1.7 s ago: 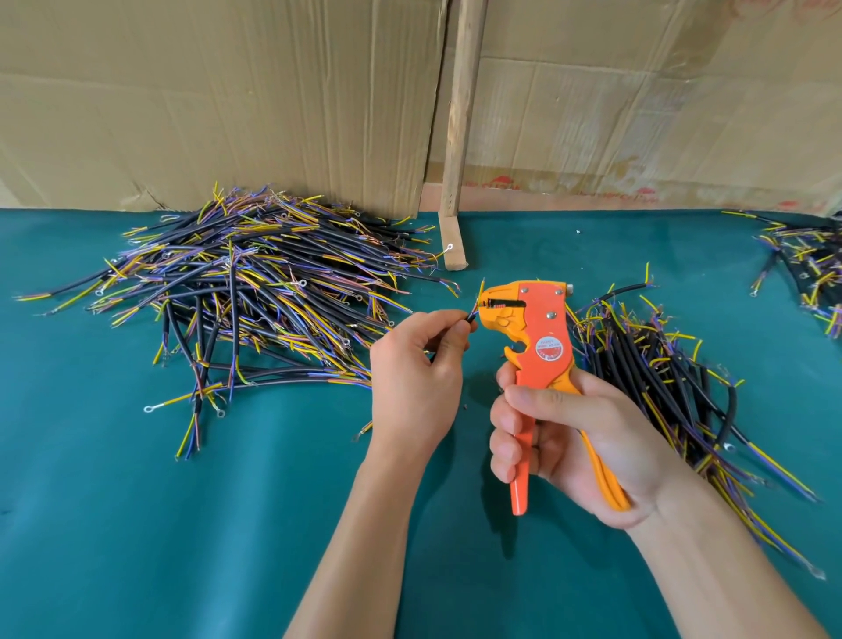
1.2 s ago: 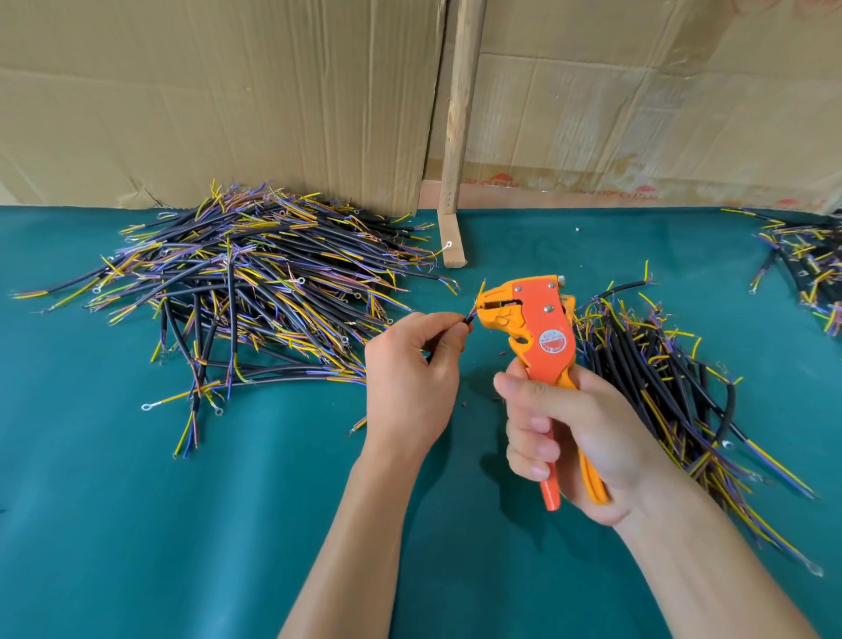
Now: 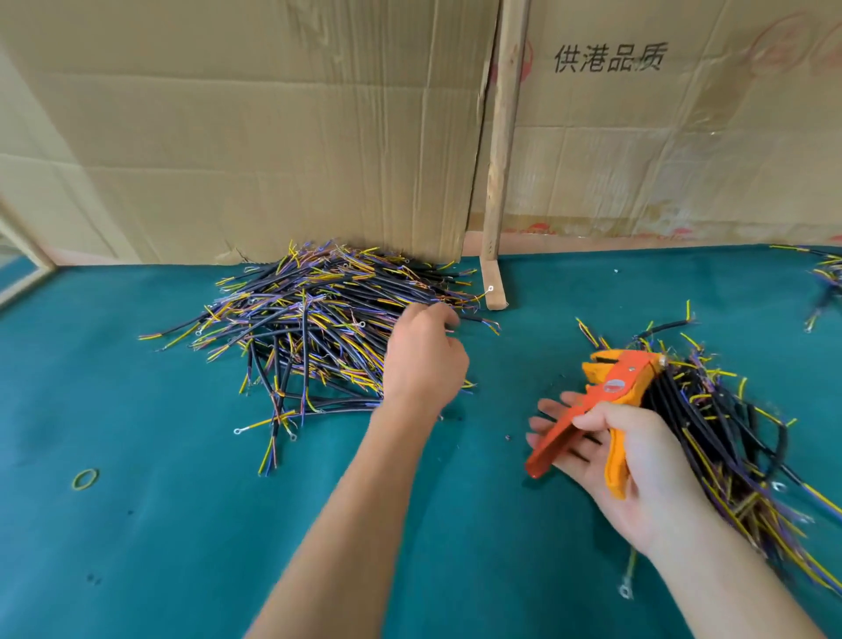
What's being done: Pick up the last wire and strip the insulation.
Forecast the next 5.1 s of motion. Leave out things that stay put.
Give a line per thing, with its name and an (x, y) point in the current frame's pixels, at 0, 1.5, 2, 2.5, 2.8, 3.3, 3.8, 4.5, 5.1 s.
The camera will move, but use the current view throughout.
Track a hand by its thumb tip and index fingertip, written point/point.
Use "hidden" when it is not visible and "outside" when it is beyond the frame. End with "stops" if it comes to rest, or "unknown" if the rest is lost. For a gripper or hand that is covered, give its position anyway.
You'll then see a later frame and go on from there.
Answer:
orange wire stripper: (609, 399) (559, 427) (570, 410) (582, 394) (621, 375) (615, 380) (567, 412) (606, 386) (564, 415)
black cable with colored leads: hidden (464, 381) (445, 370) (439, 403) (485, 434) (498, 436) (451, 382) (449, 358) (451, 392)
left hand: (438, 340)/(454, 319) (445, 337)/(430, 317) (401, 318)/(411, 319) (438, 331)/(440, 331) (525, 369)/(528, 373) (527, 382)/(539, 376) (416, 329)/(406, 326) (402, 333)/(382, 330) (431, 334)/(433, 322)
right hand: (574, 427)/(558, 400) (572, 468)/(505, 446) unknown

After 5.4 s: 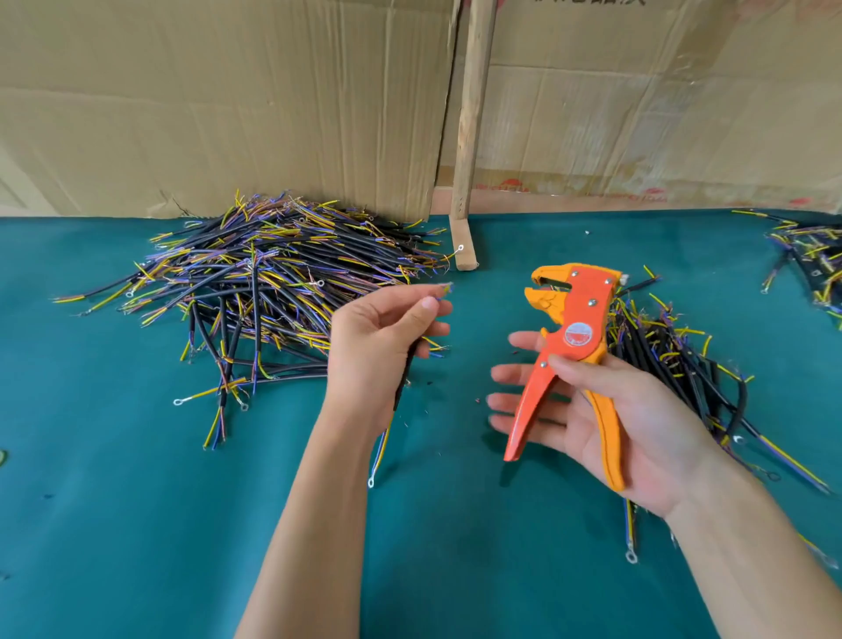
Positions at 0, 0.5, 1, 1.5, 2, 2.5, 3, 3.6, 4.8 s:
orange wire stripper: (574, 352) (547, 370) (548, 374) (560, 367) (549, 368) (551, 374) (546, 378) (549, 371) (547, 363)
black cable with colored leads: (404, 373) (459, 323) (465, 325) (474, 326) (465, 317) (465, 312) (467, 313) (469, 316) (450, 302)
left hand: (426, 306)/(440, 295) (456, 328)/(451, 315) (459, 331)/(462, 312) (465, 334)/(466, 318) (452, 323)/(463, 316) (449, 314)/(462, 315) (452, 315)/(468, 317) (457, 317)/(469, 318) (444, 308)/(455, 320)
right hand: (543, 364)/(504, 349) (512, 398)/(481, 380) (505, 399)/(485, 394) (492, 387)/(541, 403) (507, 398)/(501, 388) (515, 421)/(498, 398) (505, 417)/(502, 406) (490, 383)/(532, 409) (523, 395)/(483, 357)

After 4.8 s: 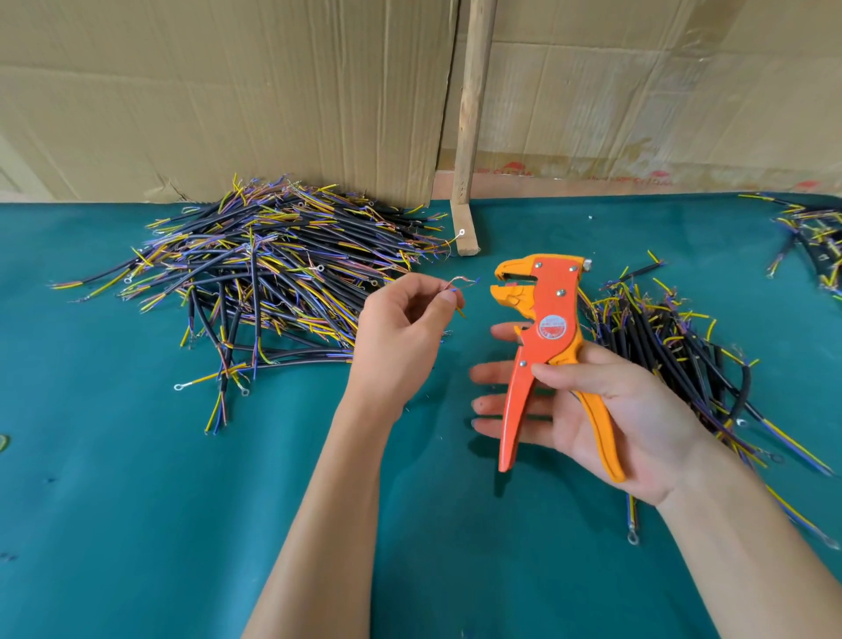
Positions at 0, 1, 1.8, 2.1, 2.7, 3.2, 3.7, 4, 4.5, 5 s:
orange wire stripper: (550, 345) (537, 355) (540, 359) (542, 360) (540, 355) (543, 353) (546, 355) (547, 348) (570, 337) (530, 355)
black cable with colored leads: (451, 286) (456, 306) (458, 306) (459, 307) (456, 298) stops
left hand: (445, 292)/(456, 304) (449, 308)/(453, 302) (452, 314)/(455, 306) (456, 316)/(457, 308) (456, 302)/(460, 291) (456, 302)/(459, 291) (456, 304)/(458, 290) (458, 304)/(459, 292) (452, 306)/(448, 297) (460, 307)/(455, 302)
right hand: (525, 377)/(484, 340) (509, 394)/(474, 359) (497, 408)/(494, 380) (493, 394)/(501, 384) (482, 387)/(500, 381) (502, 391)/(493, 373) (490, 394)/(506, 380) (478, 382)/(521, 386) (520, 371)/(516, 347) (486, 408)/(478, 371)

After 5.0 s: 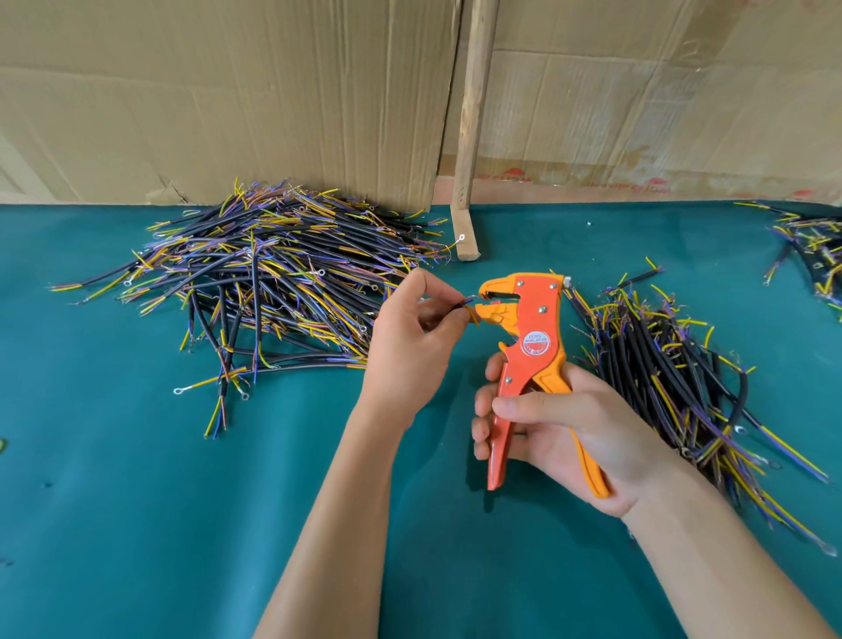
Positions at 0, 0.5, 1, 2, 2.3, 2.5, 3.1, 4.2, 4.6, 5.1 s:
orange wire stripper: (531, 361) (540, 362) (550, 357) (539, 358) (536, 358) (587, 348) (584, 345) (566, 345) (584, 334) (612, 329)
black cable with colored leads: hidden hidden hidden hidden hidden hidden hidden (426, 180) (431, 327) (429, 330)
left hand: (461, 313)/(456, 308) (466, 319)/(461, 318) (471, 326)/(466, 323) unknown
right hand: (488, 413)/(479, 377) (488, 393)/(493, 385) (479, 388)/(529, 393) unknown

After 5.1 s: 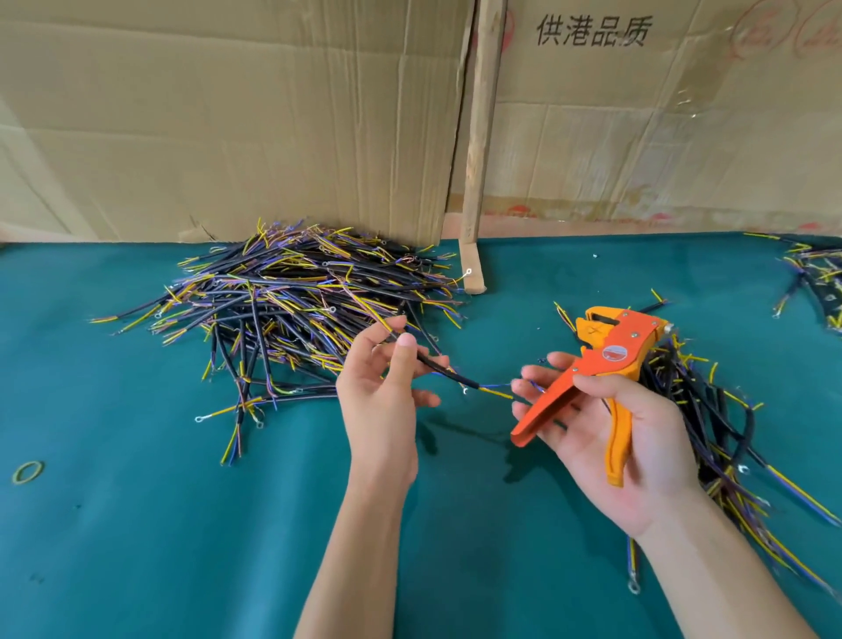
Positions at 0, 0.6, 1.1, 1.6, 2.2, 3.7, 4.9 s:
orange wire stripper: (606, 368) (558, 380) (566, 374) (585, 368) (580, 366) (599, 364) (589, 368)
black cable with colored leads: (432, 365) (430, 399) (437, 421) (455, 427) (488, 435) (474, 400) (460, 408)
left hand: (405, 337)/(408, 325) (425, 347)/(436, 328) (457, 355)/(463, 356) (483, 367)/(484, 359) (491, 377)/(488, 372) (499, 383)/(507, 387) (472, 372)/(489, 384)
right hand: (572, 384)/(546, 358) (537, 408)/(500, 383) (538, 399)/(503, 368) (565, 385)/(518, 352) (560, 387)/(503, 357) (579, 373)/(527, 358) (572, 375)/(519, 362)

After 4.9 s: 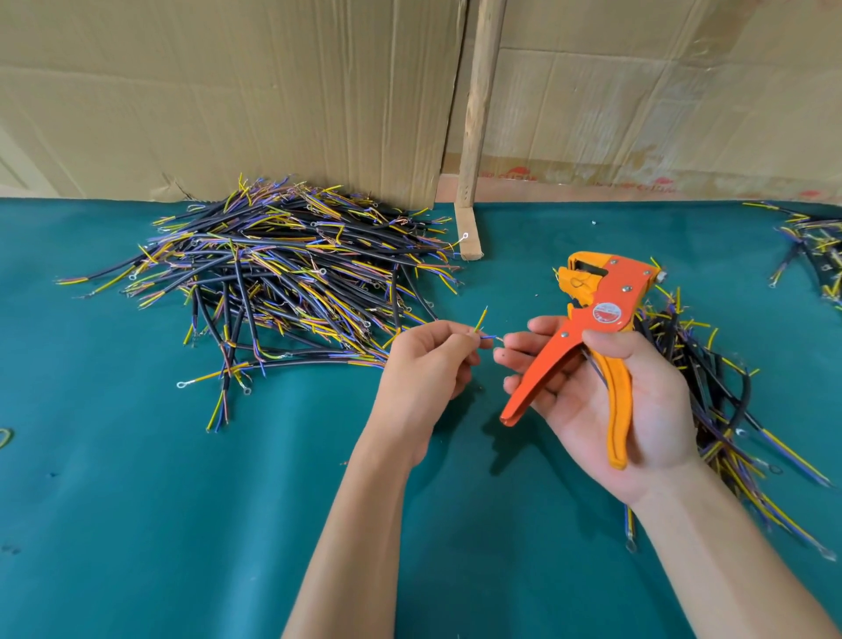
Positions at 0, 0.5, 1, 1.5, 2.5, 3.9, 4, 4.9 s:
orange wire stripper: (599, 329) (589, 332) (544, 363) (534, 372) (542, 365) (580, 344) (573, 348) (571, 352)
black cable with colored leads: (458, 373) (435, 413) (429, 389) (433, 399) (434, 414) (439, 418) (436, 420) (426, 391)
left hand: (471, 337)/(490, 348) (462, 336)/(473, 339) (429, 307)/(440, 312) (444, 314)/(453, 323) (455, 320)/(468, 327) (466, 322)/(463, 329) (458, 318)/(455, 326) (414, 303)/(416, 308)
right hand: (582, 336)/(523, 325) (574, 341)/(516, 326) (508, 383)/(474, 359) (485, 407)/(458, 386) (467, 402)/(518, 400) (530, 371)/(503, 343) (524, 376)/(495, 350) (532, 377)/(494, 356)

